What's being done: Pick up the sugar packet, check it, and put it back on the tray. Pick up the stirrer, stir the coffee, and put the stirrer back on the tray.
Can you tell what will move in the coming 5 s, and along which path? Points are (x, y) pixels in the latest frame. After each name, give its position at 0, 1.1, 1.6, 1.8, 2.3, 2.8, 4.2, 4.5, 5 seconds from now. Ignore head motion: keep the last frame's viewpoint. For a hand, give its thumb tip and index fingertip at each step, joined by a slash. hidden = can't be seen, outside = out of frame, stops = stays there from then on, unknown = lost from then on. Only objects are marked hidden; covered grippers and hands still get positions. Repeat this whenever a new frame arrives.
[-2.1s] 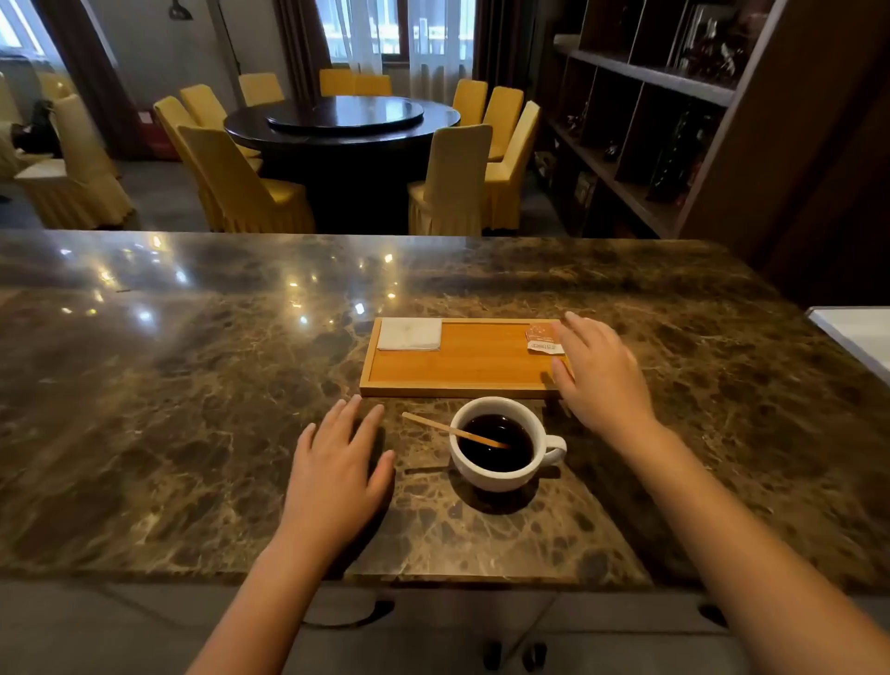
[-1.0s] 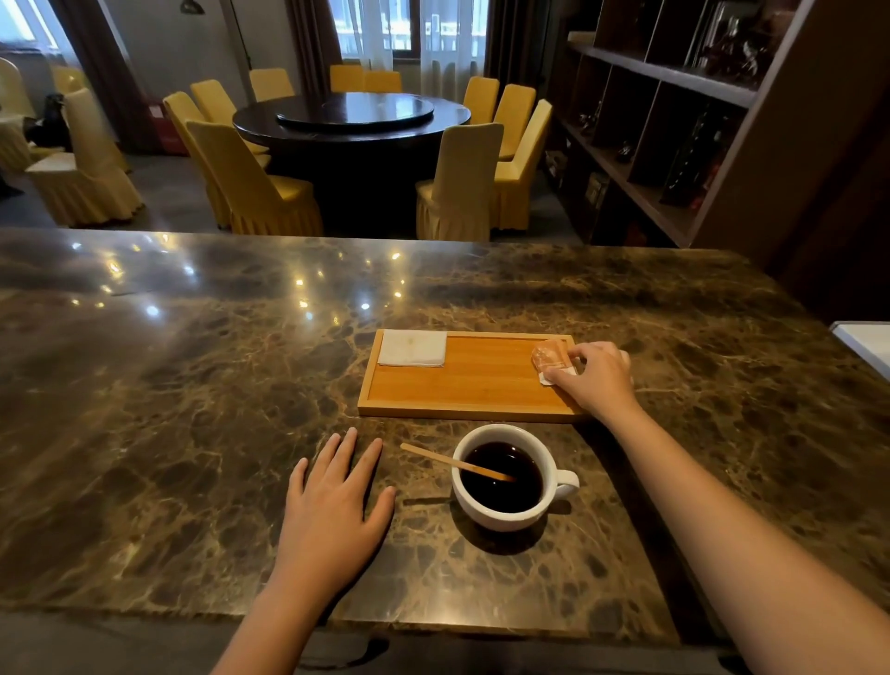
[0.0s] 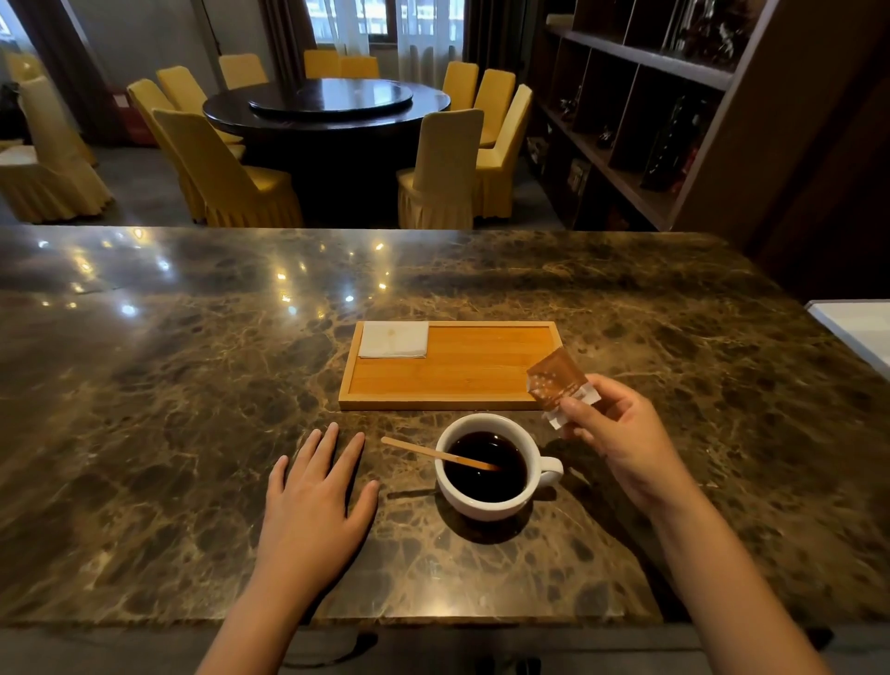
brown and white sugar packet: (560, 385) (532, 402) (567, 343) (557, 338) (539, 345) stops
wooden stirrer: (439, 454) (439, 454) (439, 454) (439, 454) (439, 454) (439, 454) (500, 415) (544, 424) (518, 435)
right hand: (553, 401)/(550, 391) (548, 401)/(540, 401) (579, 356)/(575, 348) (570, 349)/(567, 342) (553, 350)/(555, 345) (533, 366)/(520, 348) (492, 392)/(479, 386) (554, 410)/(543, 408) (540, 432)/(527, 429)

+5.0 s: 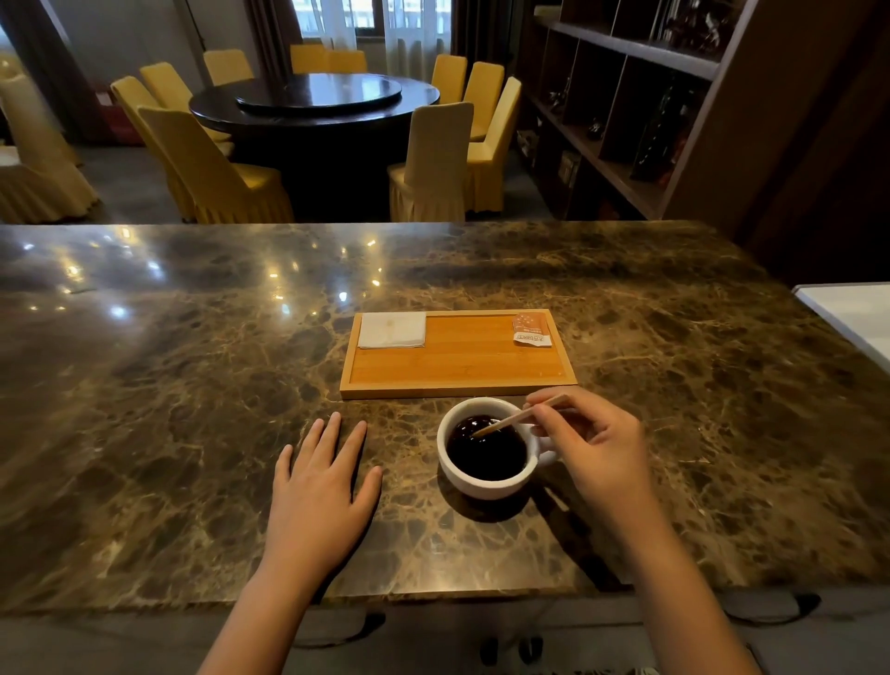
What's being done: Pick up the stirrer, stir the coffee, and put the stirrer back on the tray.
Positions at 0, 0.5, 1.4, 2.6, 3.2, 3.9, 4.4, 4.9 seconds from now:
wooden stirrer: (517, 416) (514, 439) (535, 426) (560, 428) (545, 344) (438, 339) (392, 337) (391, 351)
right hand: (539, 411)/(526, 408) (532, 428)/(520, 424) (544, 423)/(534, 424) (589, 402)/(576, 408) (568, 318)/(546, 317) (392, 341)/(388, 332) (388, 379)/(391, 365) (506, 371)/(492, 363)

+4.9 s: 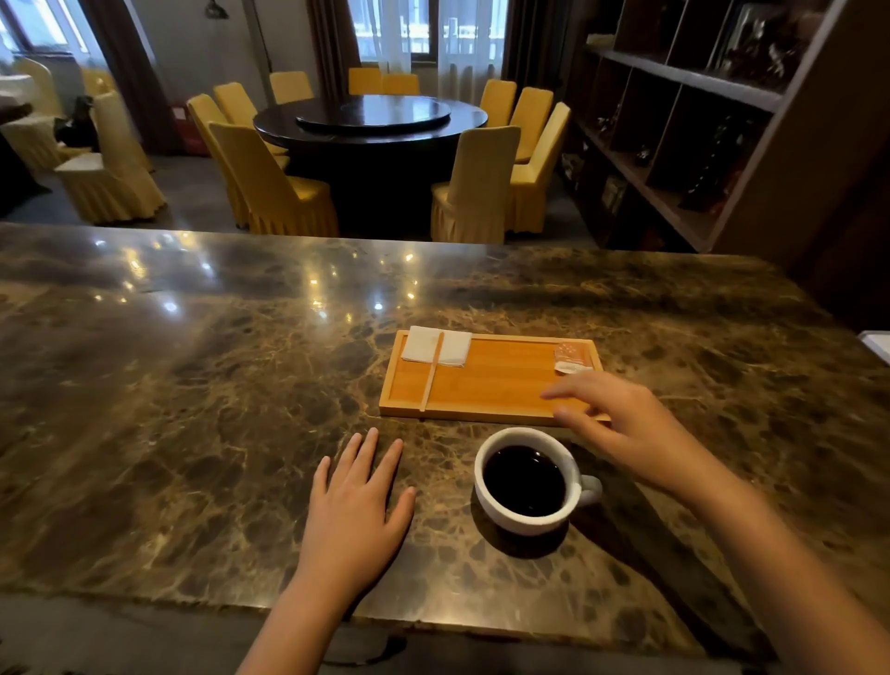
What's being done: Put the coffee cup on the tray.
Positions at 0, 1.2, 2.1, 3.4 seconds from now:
white coffee cup: (527, 480) (541, 453) (510, 362) (510, 350)
right hand: (550, 404)/(535, 394) (594, 444)/(581, 465) (556, 349)/(548, 370) (571, 344)/(568, 346)

